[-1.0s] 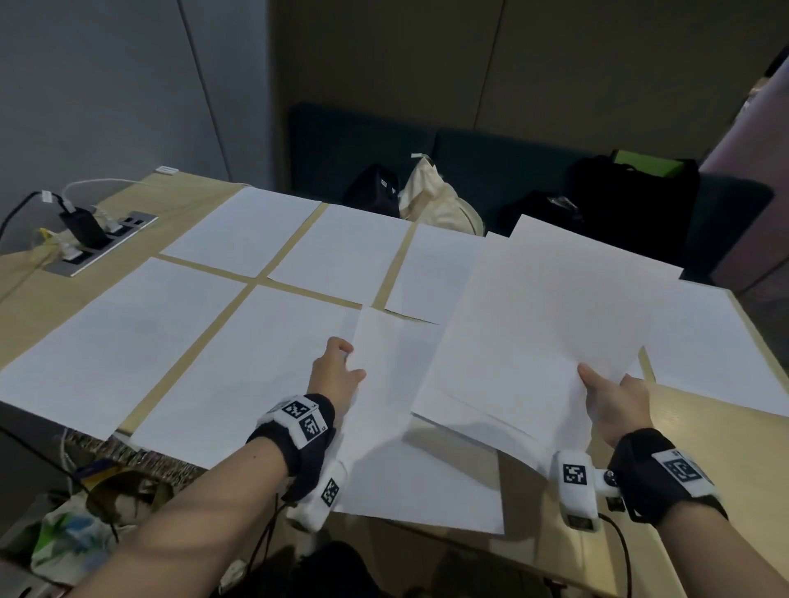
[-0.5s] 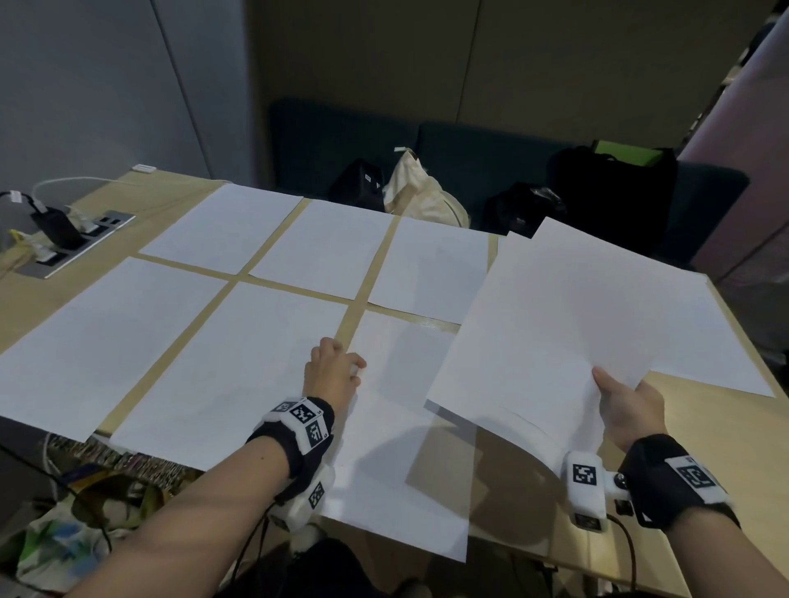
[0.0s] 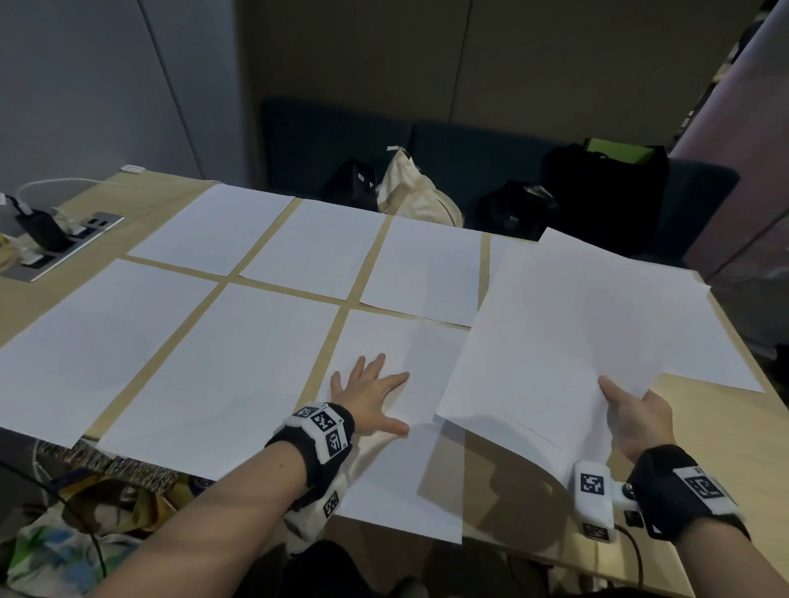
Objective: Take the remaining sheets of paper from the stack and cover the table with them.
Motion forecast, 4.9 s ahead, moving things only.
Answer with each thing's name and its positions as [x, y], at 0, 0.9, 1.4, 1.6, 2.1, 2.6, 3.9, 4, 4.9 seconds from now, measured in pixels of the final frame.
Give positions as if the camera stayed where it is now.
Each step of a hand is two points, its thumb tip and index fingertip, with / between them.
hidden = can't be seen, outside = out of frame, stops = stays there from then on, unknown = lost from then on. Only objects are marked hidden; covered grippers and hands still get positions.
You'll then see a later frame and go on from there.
white paper sheet: [561, 353] [573, 367] [541, 382] [554, 385] [578, 401] [563, 449] [567, 458] stops
white paper sheet: [576, 346] [586, 361] [557, 369] [568, 376] [638, 393] [700, 409] [744, 486] [737, 481] [757, 497]
left hand: [409, 432]/[405, 371] [413, 429]/[410, 372] [468, 355]/[465, 359] [482, 353]/[486, 358] [503, 358]/[496, 361] [502, 398]/[510, 389] [556, 480]/[563, 407] stops
right hand: [601, 377]/[607, 376] [614, 391]/[617, 387] [594, 391]/[587, 387] [612, 395]/[608, 391] [693, 417]/[688, 415] [749, 445]/[748, 448] [694, 457]/[713, 437] [672, 454]/[687, 431] [690, 478]/[709, 451]

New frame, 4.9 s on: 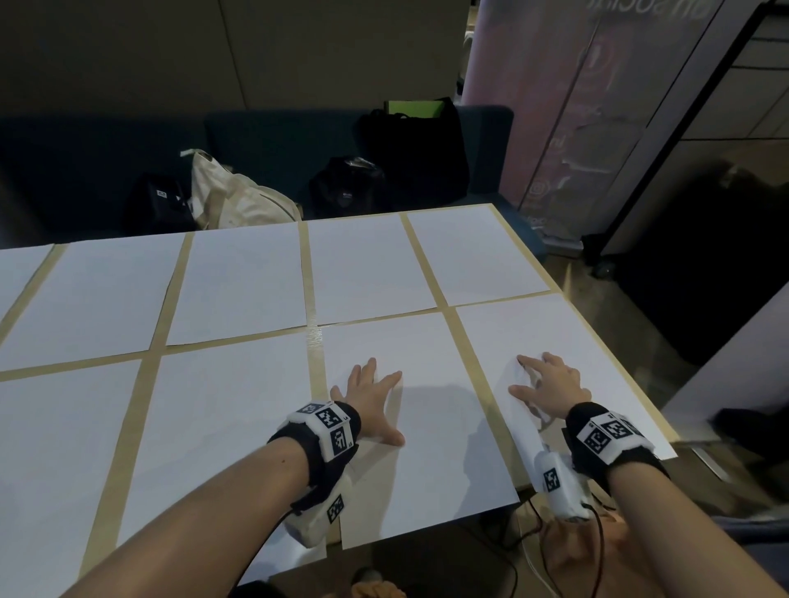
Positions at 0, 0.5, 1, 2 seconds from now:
left hand: [403, 441]/[398, 369] [404, 439]/[398, 369] [403, 440]/[398, 369] [397, 408]/[387, 357]

